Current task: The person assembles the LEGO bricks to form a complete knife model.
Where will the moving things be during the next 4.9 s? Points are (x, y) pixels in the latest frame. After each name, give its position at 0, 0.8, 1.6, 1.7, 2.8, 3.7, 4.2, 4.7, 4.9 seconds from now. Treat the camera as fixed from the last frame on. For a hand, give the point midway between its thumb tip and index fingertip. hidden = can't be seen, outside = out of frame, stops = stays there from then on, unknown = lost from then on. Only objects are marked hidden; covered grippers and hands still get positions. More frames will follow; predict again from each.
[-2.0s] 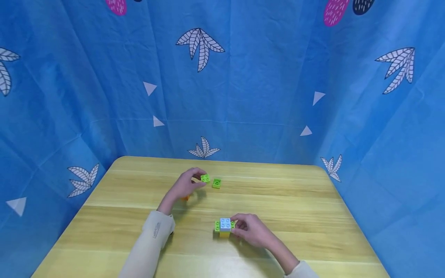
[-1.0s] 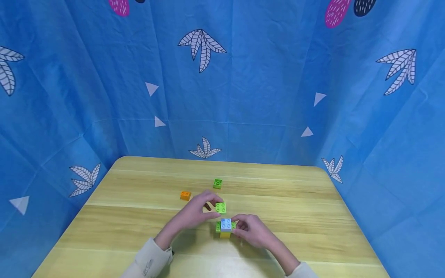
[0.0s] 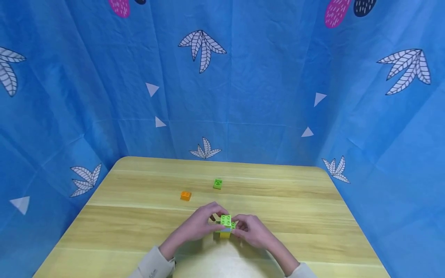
left hand: (229, 221) (229, 221) (229, 221) (229, 221) (229, 223) (229, 221) (224, 197) (221, 178) (222, 178)

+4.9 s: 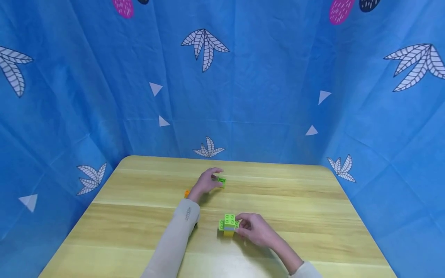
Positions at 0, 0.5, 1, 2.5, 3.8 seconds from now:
lime green square LEGO brick: (222, 181) (222, 183) (220, 180) (223, 191) (226, 210)
left hand: (225, 177) (225, 184) (223, 180) (228, 192) (232, 210)

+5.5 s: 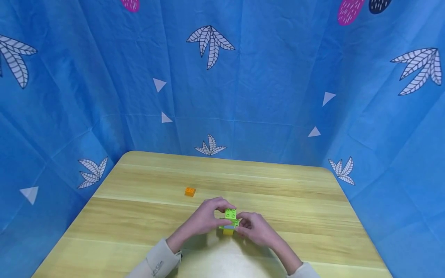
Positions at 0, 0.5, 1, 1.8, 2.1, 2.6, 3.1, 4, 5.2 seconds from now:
yellow, green and blue LEGO knife handle: (229, 229) (228, 228) (228, 228) (229, 229) (229, 229) (229, 228) (232, 222) stops
lime green square LEGO brick: (230, 222) (230, 222) (230, 223) (230, 223) (230, 224) (231, 223) (233, 217) stops
lime green square LEGO brick: (231, 215) (230, 215) (230, 216) (231, 216) (231, 217) (231, 216) (234, 210) stops
orange curved LEGO brick: (190, 192) (190, 192) (190, 192) (190, 192) (190, 192) (190, 192) (190, 192) hidden (196, 199)
left hand: (235, 216) (236, 215) (235, 216) (235, 218) (235, 217) (236, 217) (238, 211) (214, 188) (199, 199)
right hand: (236, 223) (236, 223) (236, 223) (236, 224) (236, 224) (237, 223) (239, 217) stops

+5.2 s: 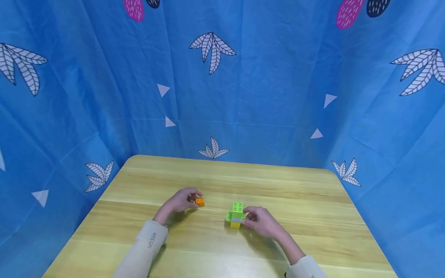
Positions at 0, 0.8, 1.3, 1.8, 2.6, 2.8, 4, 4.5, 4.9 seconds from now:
orange curved LEGO brick: (200, 202) (201, 201) (204, 197) (207, 194) (213, 199) (219, 202) (238, 203) stops
left hand: (202, 201) (202, 199) (204, 198) (207, 195) (219, 201) (224, 203) (243, 204) stops

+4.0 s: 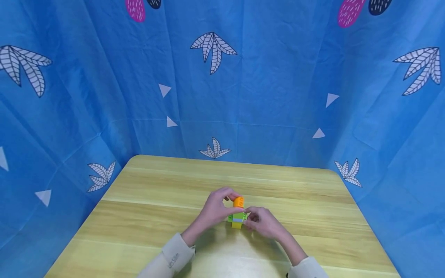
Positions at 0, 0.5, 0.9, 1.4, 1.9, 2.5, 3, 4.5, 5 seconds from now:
left hand: (244, 204) (245, 205) (245, 204) (245, 204) (245, 205) (245, 205) (244, 206) (244, 207) (234, 217)

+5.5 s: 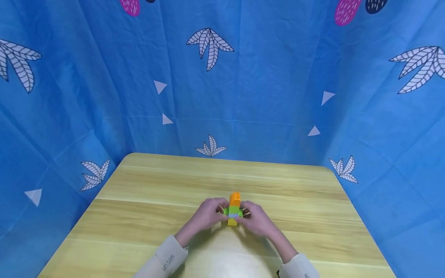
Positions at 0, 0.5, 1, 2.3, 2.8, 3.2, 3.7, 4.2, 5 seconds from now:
yellow, green and blue LEGO knife handle: (233, 218) (233, 207) (233, 202) (232, 205) stops
lime green square LEGO brick: (234, 212) (234, 196) (235, 190) (233, 192) stops
lime green square LEGO brick: (234, 208) (234, 190) (235, 184) (233, 187) (234, 188) stops
orange curved LEGO brick: (235, 199) (234, 182) (236, 176) (234, 180) (234, 182) (234, 182) stops
left hand: (232, 213) (233, 197) (233, 188) (232, 194) (232, 195) (232, 195) (232, 195) (232, 195) (224, 193)
right hand: (235, 213) (237, 197) (239, 188) (237, 194) (236, 195) (235, 196) (234, 197) (234, 198) (240, 199)

